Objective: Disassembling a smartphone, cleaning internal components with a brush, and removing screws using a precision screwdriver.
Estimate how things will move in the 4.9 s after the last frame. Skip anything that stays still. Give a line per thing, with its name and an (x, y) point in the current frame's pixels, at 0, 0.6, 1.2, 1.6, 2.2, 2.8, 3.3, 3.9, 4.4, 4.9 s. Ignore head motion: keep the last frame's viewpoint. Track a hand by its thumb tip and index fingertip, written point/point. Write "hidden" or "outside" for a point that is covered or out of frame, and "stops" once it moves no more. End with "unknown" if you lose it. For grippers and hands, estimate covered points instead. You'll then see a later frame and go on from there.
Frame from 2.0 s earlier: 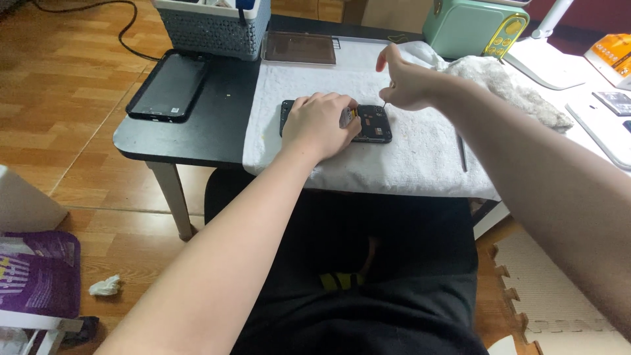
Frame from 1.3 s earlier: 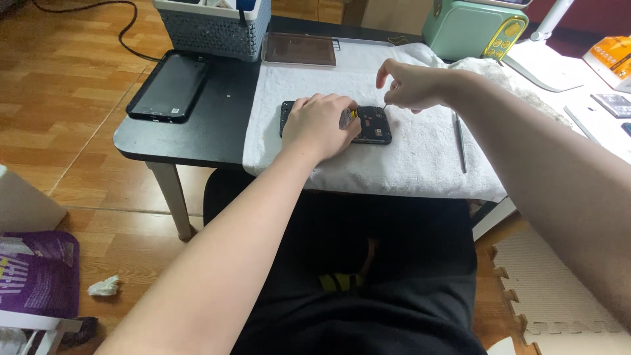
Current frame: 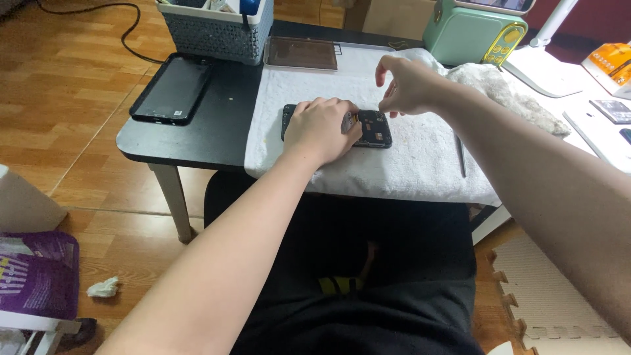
opened black smartphone with exposed battery: (337, 126) (338, 125) (338, 125) (321, 120) (292, 114) (310, 111) (345, 131) stops
thin precision screwdriver: (389, 94) (411, 97) (414, 99) (424, 106) (443, 108) (452, 113) (443, 114) (375, 112) (376, 110) (385, 113)
left hand: (363, 125)/(356, 114) (360, 122)/(357, 114) (382, 143)/(361, 108) (369, 138)/(340, 109) (336, 130)/(315, 98) (354, 134)/(337, 98) (390, 152)/(372, 115) (371, 110)/(369, 113) (365, 100)/(365, 108) (332, 59)/(336, 66)
right hand: (380, 111)/(378, 92) (401, 105)/(402, 88) (403, 102)/(404, 97) (414, 107)/(406, 100) (451, 99)/(443, 82) (435, 119)/(441, 120) (429, 121)/(433, 118) (375, 105)/(364, 115) (373, 101)/(364, 106) (391, 115)/(368, 103)

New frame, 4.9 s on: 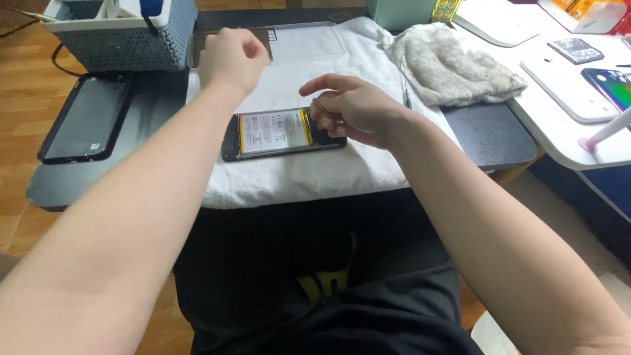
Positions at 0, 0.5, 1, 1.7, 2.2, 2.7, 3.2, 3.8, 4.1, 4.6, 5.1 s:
thin precision screwdriver: (321, 107) (334, 94) (326, 79) (340, 74) (346, 95) (347, 98) (341, 96) (343, 101) (339, 99) (343, 100) (345, 100)
left hand: (261, 52)/(267, 59) (256, 47)/(261, 55) (262, 49)/(266, 57) (248, 62)/(266, 57) (301, 108)/(315, 107) (307, 112)/(315, 111) stops
right hand: (328, 109)/(301, 98) (333, 96)/(326, 96) (322, 66)/(318, 65) (328, 64)/(339, 77) (332, 84)/(334, 90) (337, 88)/(337, 95) (326, 91)/(336, 95) (339, 91)/(353, 110) (340, 89)/(355, 103) (343, 90)/(356, 108) (337, 96)/(349, 106)

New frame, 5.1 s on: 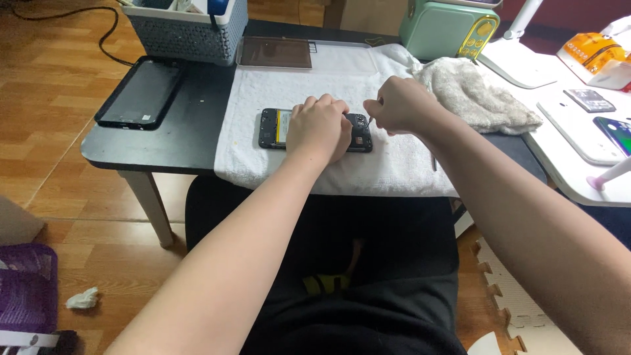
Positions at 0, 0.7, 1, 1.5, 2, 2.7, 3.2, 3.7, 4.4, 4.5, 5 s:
left hand: (340, 118)/(345, 114) (362, 130)/(364, 121) stops

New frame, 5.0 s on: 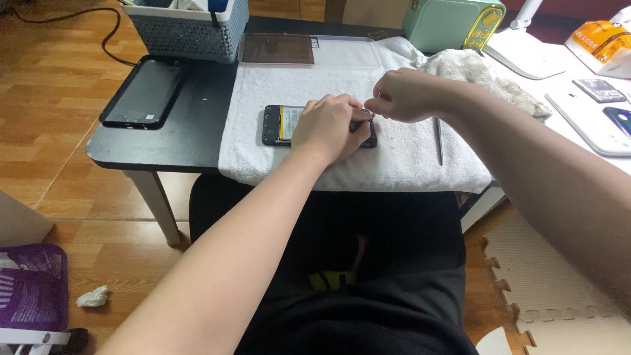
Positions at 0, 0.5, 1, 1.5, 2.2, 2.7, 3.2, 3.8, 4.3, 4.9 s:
right hand: (376, 102)/(385, 113) (371, 112)/(377, 118) (373, 112)/(382, 114) (373, 106)/(376, 107) (370, 104)/(380, 112) (370, 101)/(381, 116) (375, 99)/(388, 120) (363, 103)/(391, 108) (364, 106)/(399, 115) (366, 110)/(391, 116)

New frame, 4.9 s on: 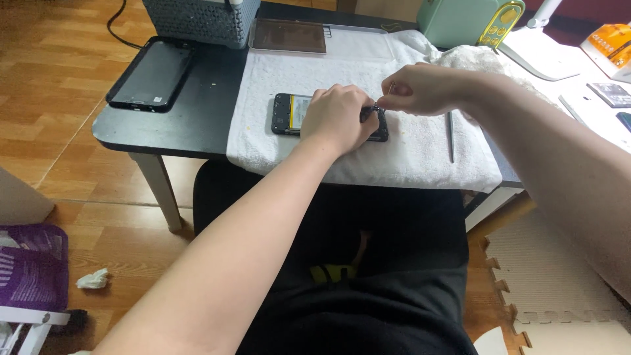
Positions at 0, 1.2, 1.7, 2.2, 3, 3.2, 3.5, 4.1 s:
left hand: (374, 115)/(372, 108) (373, 114)/(372, 108) (373, 115)/(371, 107) (373, 115)/(373, 110) (377, 114)/(372, 103) (382, 112)/(371, 100) stops
right hand: (379, 103)/(404, 110) (388, 99)/(386, 109) (391, 100)/(375, 88) (386, 97)/(376, 81) (391, 107)/(381, 107) (383, 115)/(373, 108) (386, 114)/(372, 110) (385, 114)/(379, 107)

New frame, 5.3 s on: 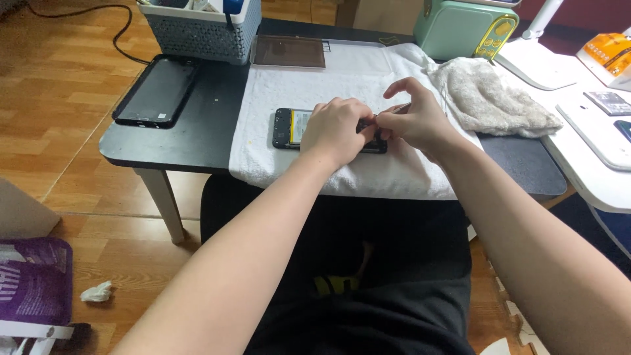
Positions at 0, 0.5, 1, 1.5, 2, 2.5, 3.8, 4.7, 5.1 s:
thin precision screwdriver: (396, 110) (395, 115) (407, 117) (403, 110) (408, 112) (405, 106) (437, 107) (399, 134) (392, 130)
left hand: (377, 127)/(375, 124) (371, 124)/(372, 128) (369, 107)/(369, 117) (302, 54)/(316, 58) (310, 56)/(316, 65) (326, 71)/(336, 69) (350, 120)/(349, 113) (375, 132)/(349, 113) (378, 131)/(348, 115)
right hand: (375, 124)/(384, 99) (375, 123)/(379, 104) (398, 104)/(402, 94) (392, 95)/(390, 98) (395, 102)/(407, 100) (403, 95)/(403, 106) (448, 94)/(429, 108) (388, 117)/(394, 138) (382, 115)/(395, 139)

